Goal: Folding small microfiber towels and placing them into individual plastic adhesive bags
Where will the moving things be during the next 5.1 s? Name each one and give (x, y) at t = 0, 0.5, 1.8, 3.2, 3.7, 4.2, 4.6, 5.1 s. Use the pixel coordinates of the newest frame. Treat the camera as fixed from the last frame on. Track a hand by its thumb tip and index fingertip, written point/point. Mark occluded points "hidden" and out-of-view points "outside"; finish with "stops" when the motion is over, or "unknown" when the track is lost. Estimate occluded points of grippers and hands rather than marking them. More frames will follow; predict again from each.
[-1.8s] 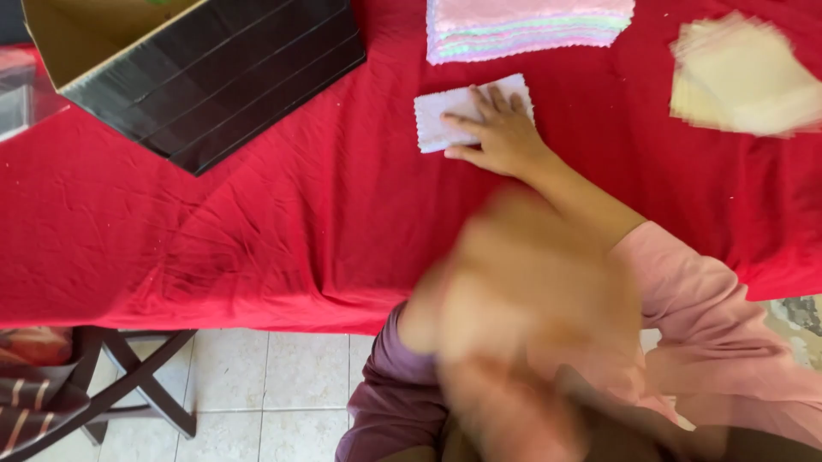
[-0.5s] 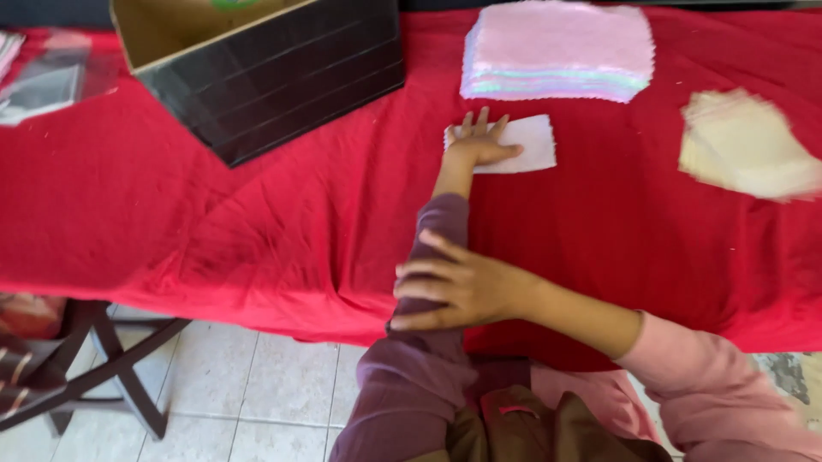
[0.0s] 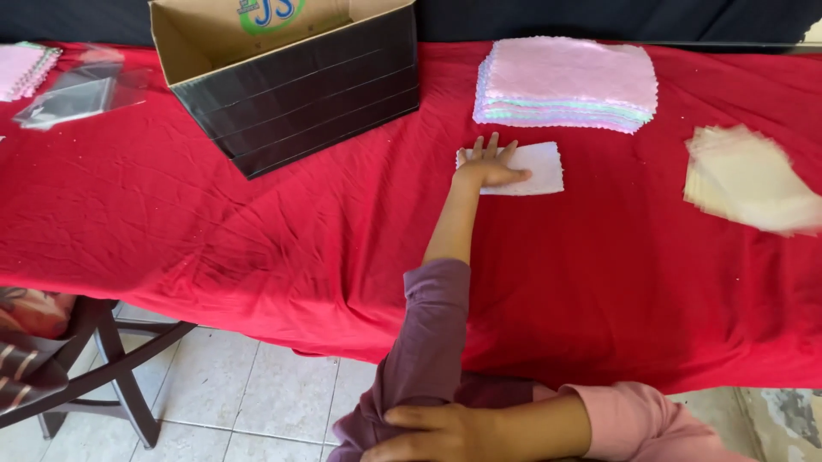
small lavender and mint microfiber towel: (514, 169) (514, 169) (514, 169) (533, 164) (550, 154) (523, 158) (557, 156) (562, 157)
left hand: (532, 173)/(516, 141) (508, 182)/(489, 138) (624, 428)/(612, 421) (483, 152)/(473, 160) (515, 147)/(517, 132) (524, 169)/(481, 126) (522, 179)/(511, 123) (518, 183)/(542, 150)
right hand: outside (501, 155)/(506, 126) (518, 151)/(513, 140) (479, 196)/(492, 140) (504, 152)/(533, 120) (569, 131)/(542, 123) (550, 119)/(535, 122) (562, 143)/(571, 121)

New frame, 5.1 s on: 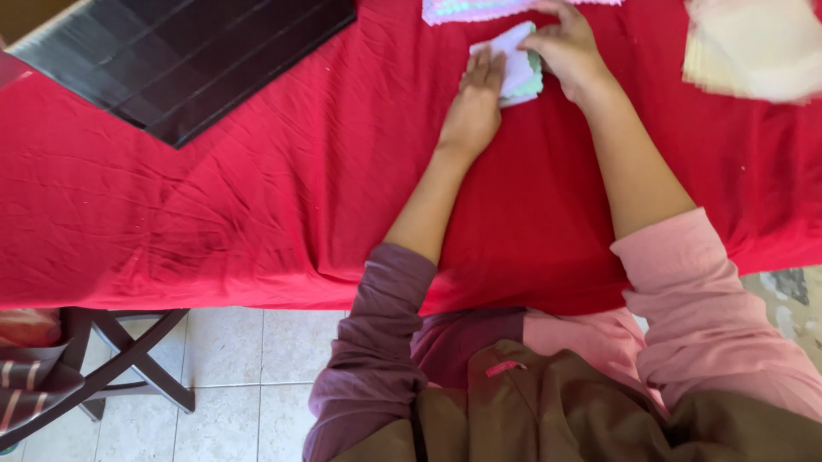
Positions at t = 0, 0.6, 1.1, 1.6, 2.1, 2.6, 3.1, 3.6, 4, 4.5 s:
small lavender and mint microfiber towel: (511, 65) (509, 78) (508, 65) (508, 65) (508, 65) (508, 65) (508, 65) (511, 69) (496, 66) (483, 66)
left hand: (482, 99)/(503, 54) (497, 103)/(512, 51) (523, 93)/(520, 56) (508, 101)/(495, 46) (495, 106)/(465, 51) (501, 108)/(495, 53) (489, 109)/(495, 60) (487, 85)/(494, 67) (461, 60)/(446, 28) (484, 86)/(482, 64)
right hand: (522, 41)/(531, 9) (518, 50)/outside (469, 54)/(463, 33) (459, 81)/(447, 55) (464, 63)/(477, 20) (470, 63)/(497, 40) (535, 46)/(563, 18) (493, 104)/(495, 60) (509, 47)/(524, 26) (494, 65)/(482, 37)

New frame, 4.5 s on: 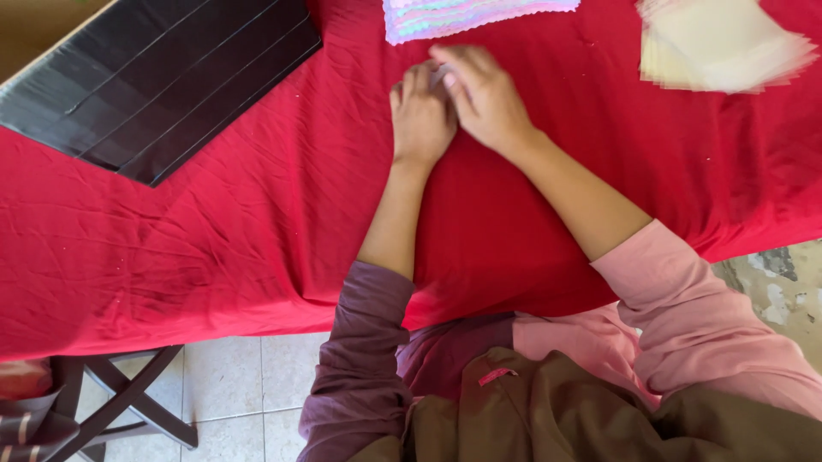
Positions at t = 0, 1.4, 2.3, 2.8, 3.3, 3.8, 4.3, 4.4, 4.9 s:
small lavender and mint microfiber towel: (439, 77) (456, 88) stops
clear plastic adhesive bag: hidden hidden (518, 36) (447, 59) (438, 53) (453, 46) (406, 52) (404, 57) (380, 59)
left hand: (447, 95)/(443, 73) (461, 84)/(441, 65) (442, 70)/(430, 54) (433, 62)/(412, 33) (415, 53)/(380, 26) (430, 61)/(385, 32) (443, 59)/(436, 27) (446, 60)/(442, 32) (401, 56)/(403, 48)
right hand: (450, 76)/(435, 49) (637, 19)/(665, 13) (546, 16)/(541, 29) (453, 70)/(456, 55) unknown

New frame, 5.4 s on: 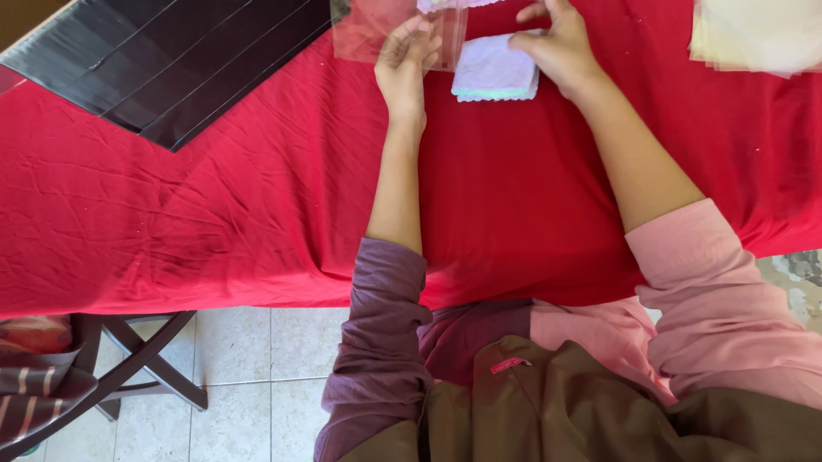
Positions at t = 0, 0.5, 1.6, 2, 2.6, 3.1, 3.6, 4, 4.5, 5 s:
small lavender and mint microfiber towel: (496, 68) (511, 81) (502, 59) (503, 58) (509, 51) (511, 47) (490, 39) (502, 32) stops
clear plastic adhesive bag: (398, 33) (401, 35) (422, 30) (416, 27) (427, 29) (429, 31) (410, 26) (419, 27) (424, 28) (432, 21)
left hand: (427, 28)/(422, 19) (426, 26)/(420, 22) (456, 29)/(455, 25) (465, 36)/(454, 12) (476, 43)/(466, 11) (483, 46)/(479, 25) (465, 36)/(450, 7) (470, 42)/(457, 10) (468, 40)/(459, 9) (478, 45)/(454, 6)
right hand: (512, 40)/(522, 16) (506, 73)/(501, 42) (485, 47)/(507, 19) (485, 46)/(504, 14) (485, 42)/outside (493, 26)/outside (472, 61)/outside (487, 45)/(525, 4) (494, 39)/(532, 0) (497, 27)/outside

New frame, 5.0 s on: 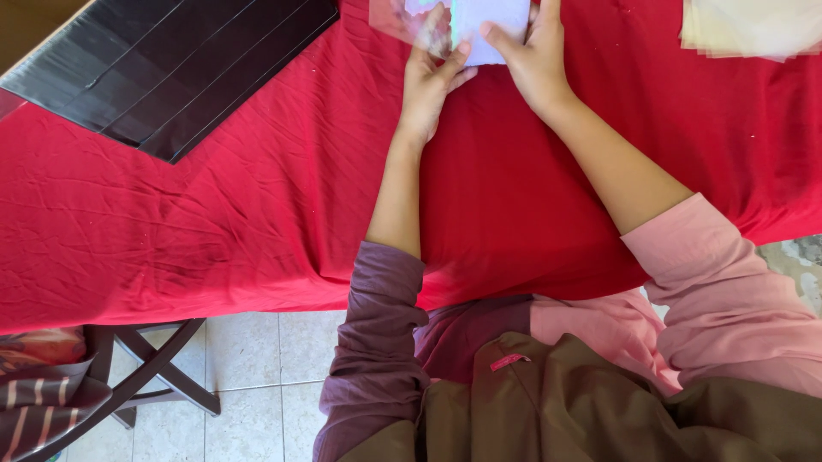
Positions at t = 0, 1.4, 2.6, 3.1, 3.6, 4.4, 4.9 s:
small lavender and mint microfiber towel: (491, 24) (485, 40) (467, 34) (469, 36) stops
clear plastic adhesive bag: (419, 22) (411, 17) (390, 16) (392, 18) (390, 21) (400, 15) (392, 19)
left hand: (466, 44)/(441, 6) (456, 37)/(459, 10) (452, 36)/(454, 17) (459, 43)/(459, 22) (454, 36)/(460, 21) (461, 40)/(453, 1) (456, 39)/(448, 3)
right hand: (483, 24)/outside outside (473, 38)/(465, 26) (472, 38)/(464, 35) (487, 18)/(465, 15) (466, 44)/(461, 30) (468, 43)/(462, 26)

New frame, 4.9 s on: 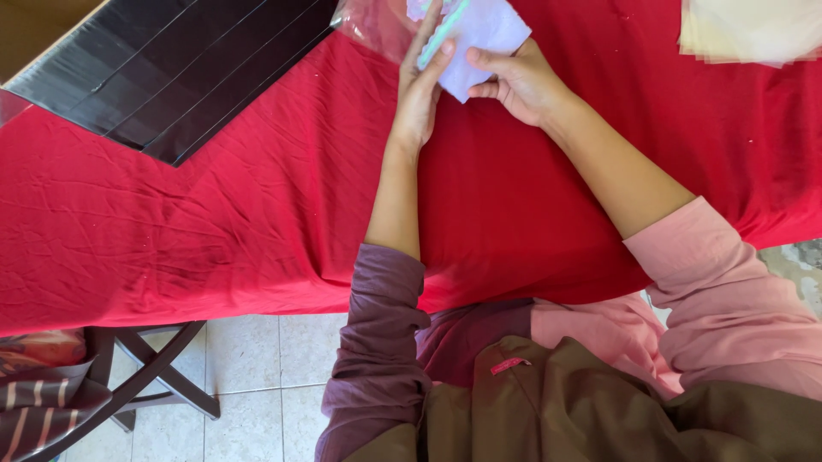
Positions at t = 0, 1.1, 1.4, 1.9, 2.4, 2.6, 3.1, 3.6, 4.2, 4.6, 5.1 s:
small lavender and mint microfiber towel: (474, 44) (469, 49) (463, 46) (459, 46) (460, 46) (461, 45) (461, 45) (461, 43) (454, 41) (466, 37) (448, 40)
left hand: (456, 45)/(448, 10) (466, 56)/(465, 34) (453, 49)/(452, 27) (454, 50)/(453, 25) (459, 54)/(456, 31) (461, 54)/(458, 31) (462, 57)/(458, 31) (466, 60)/(458, 30) (454, 50)/(453, 28) (446, 40)/(454, 20) (450, 45)/(446, 21)
right hand: (467, 50)/(461, 33) (503, 9)/(469, 24) (476, 35)/(456, 36) (474, 41)/(462, 37) (475, 40)/(462, 39) (474, 40)/(467, 42) (498, 15)/(462, 27) (500, 13)/(461, 26) (463, 57)/(458, 39) (466, 49)/(475, 31) (488, 22)/(455, 29)

